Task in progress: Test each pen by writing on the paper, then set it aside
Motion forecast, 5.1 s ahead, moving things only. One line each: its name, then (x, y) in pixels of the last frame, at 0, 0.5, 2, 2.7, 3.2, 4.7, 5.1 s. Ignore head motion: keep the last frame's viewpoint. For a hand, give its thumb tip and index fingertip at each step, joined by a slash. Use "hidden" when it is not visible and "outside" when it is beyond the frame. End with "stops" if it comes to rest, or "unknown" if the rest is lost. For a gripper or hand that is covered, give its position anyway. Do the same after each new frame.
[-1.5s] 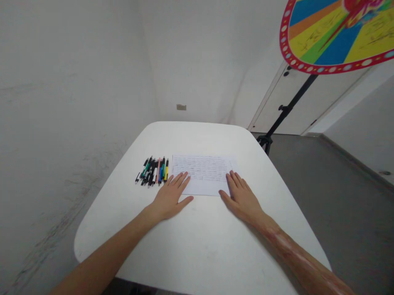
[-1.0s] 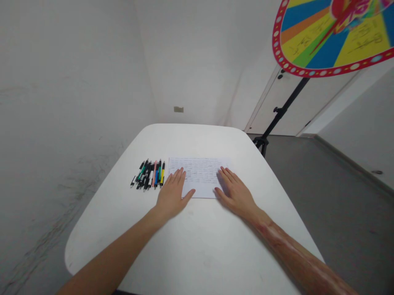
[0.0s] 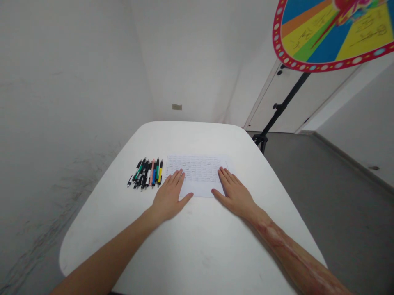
yellow and black click pen: (160, 173) (160, 173) (160, 173) (160, 173) (164, 171) (197, 183) (195, 184)
left hand: (192, 193)/(186, 172) (192, 193)/(186, 172) (192, 194)/(186, 173) (180, 177)/(177, 168) (163, 170)/(159, 172) (196, 186)/(192, 184) (195, 185)/(192, 185)
right hand: (213, 189)/(218, 169) (213, 189)/(218, 169) (213, 190)/(218, 170) (215, 189)/(218, 170) (215, 189)/(217, 171) (210, 178)/(210, 187) (210, 180)/(209, 188)

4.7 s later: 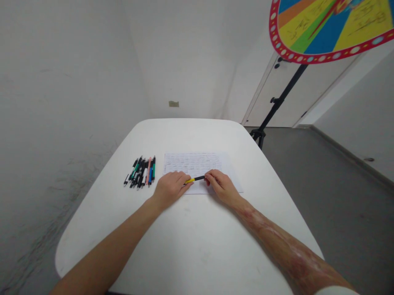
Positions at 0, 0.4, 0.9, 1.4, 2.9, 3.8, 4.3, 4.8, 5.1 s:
yellow and black click pen: (191, 180) (188, 181) (188, 181) (186, 182) (188, 183) (187, 182) (186, 183) stops
right hand: (207, 175)/(206, 184) (206, 176)/(205, 184) (206, 177)/(205, 184) (206, 178)/(205, 185) (202, 183)/(199, 180) (202, 183)/(199, 180) (202, 183)/(199, 180) stops

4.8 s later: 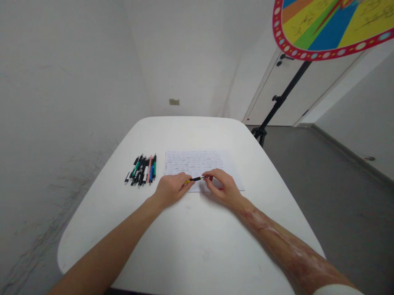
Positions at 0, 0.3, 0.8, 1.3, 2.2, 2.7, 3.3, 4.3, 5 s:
thin ink refill: hidden hidden (201, 175) (201, 175) (202, 175) (201, 175) (202, 175) (203, 177) (209, 172)
small pen tip cone: (204, 177) (204, 176) (214, 170) (237, 164) (236, 167) (235, 167) (235, 167) (215, 178) (215, 179)
right hand: (207, 179)/(202, 177) (207, 179)/(202, 178) (216, 171)/(214, 168) (241, 167)/(237, 166) (238, 169)/(236, 168) (240, 171)/(236, 168) (239, 171)/(237, 167) (216, 179)/(213, 176) (222, 167)/(221, 170)

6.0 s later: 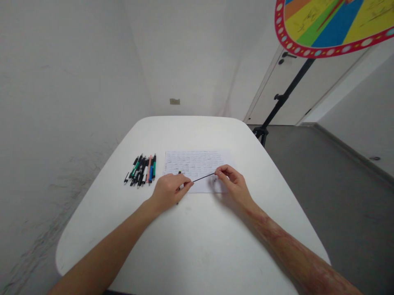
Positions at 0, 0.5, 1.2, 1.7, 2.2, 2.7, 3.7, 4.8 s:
thin ink refill: (204, 177) (193, 176) (192, 182) (192, 182) (192, 182) (193, 179) (191, 181) (197, 183)
small pen spring: hidden (213, 171) (202, 181) (202, 181) (202, 181) (201, 182) (205, 178) (202, 181)
left hand: (192, 184)/(189, 186) (187, 185)/(184, 191) (182, 179)/(180, 179) (174, 174)/(176, 173) (191, 178)/(185, 182) (196, 179)/(191, 178) (188, 182)/(189, 184) (193, 184)/(194, 185)
right hand: (217, 171)/(216, 174) (218, 173)/(218, 175) (216, 176)/(213, 177) (222, 169)/(220, 170) (204, 185)/(201, 180) (203, 185)/(201, 182) (207, 179)/(208, 176) (202, 184)/(202, 179)

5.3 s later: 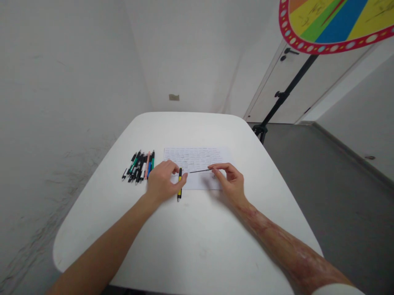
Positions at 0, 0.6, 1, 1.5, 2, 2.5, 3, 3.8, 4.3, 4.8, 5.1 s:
yellow and black click pen: (180, 184) (184, 177) (186, 174) (186, 174) (190, 176) stops
thin ink refill: (201, 170) (213, 166) (214, 166) (208, 169) (204, 174) stops
left hand: (185, 174)/(179, 176) (183, 176)/(182, 177) (186, 175)/(183, 176) (186, 175)/(184, 176) (190, 178)/(188, 178) stops
right hand: (213, 169)/(212, 169) (226, 162)/(227, 164) (229, 162)/(229, 164) (221, 168)/(221, 168) (209, 173)/(207, 174) (209, 173)/(207, 174) (210, 172)/(208, 173) (207, 175)/(206, 175) (210, 176)/(210, 170) stops

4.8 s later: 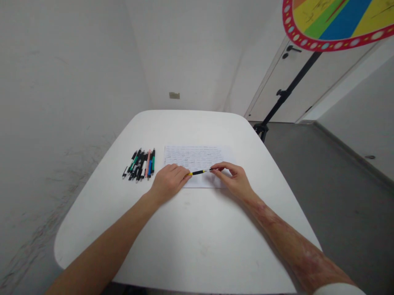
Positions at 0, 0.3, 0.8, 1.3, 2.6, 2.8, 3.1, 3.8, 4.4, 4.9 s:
yellow and black click pen: (190, 174) (191, 174) (192, 176) (194, 178) (195, 178) (199, 174) (199, 176) (230, 143) (226, 152) (226, 153)
right hand: (212, 171)/(211, 169) (210, 173)/(209, 171) (208, 174)/(209, 177) (209, 174)/(215, 184) (209, 173)/(216, 183) (215, 167)/(218, 180) (202, 180)/(198, 175) (233, 134)/(228, 148) (235, 140)/(230, 156) (234, 141)/(229, 156)

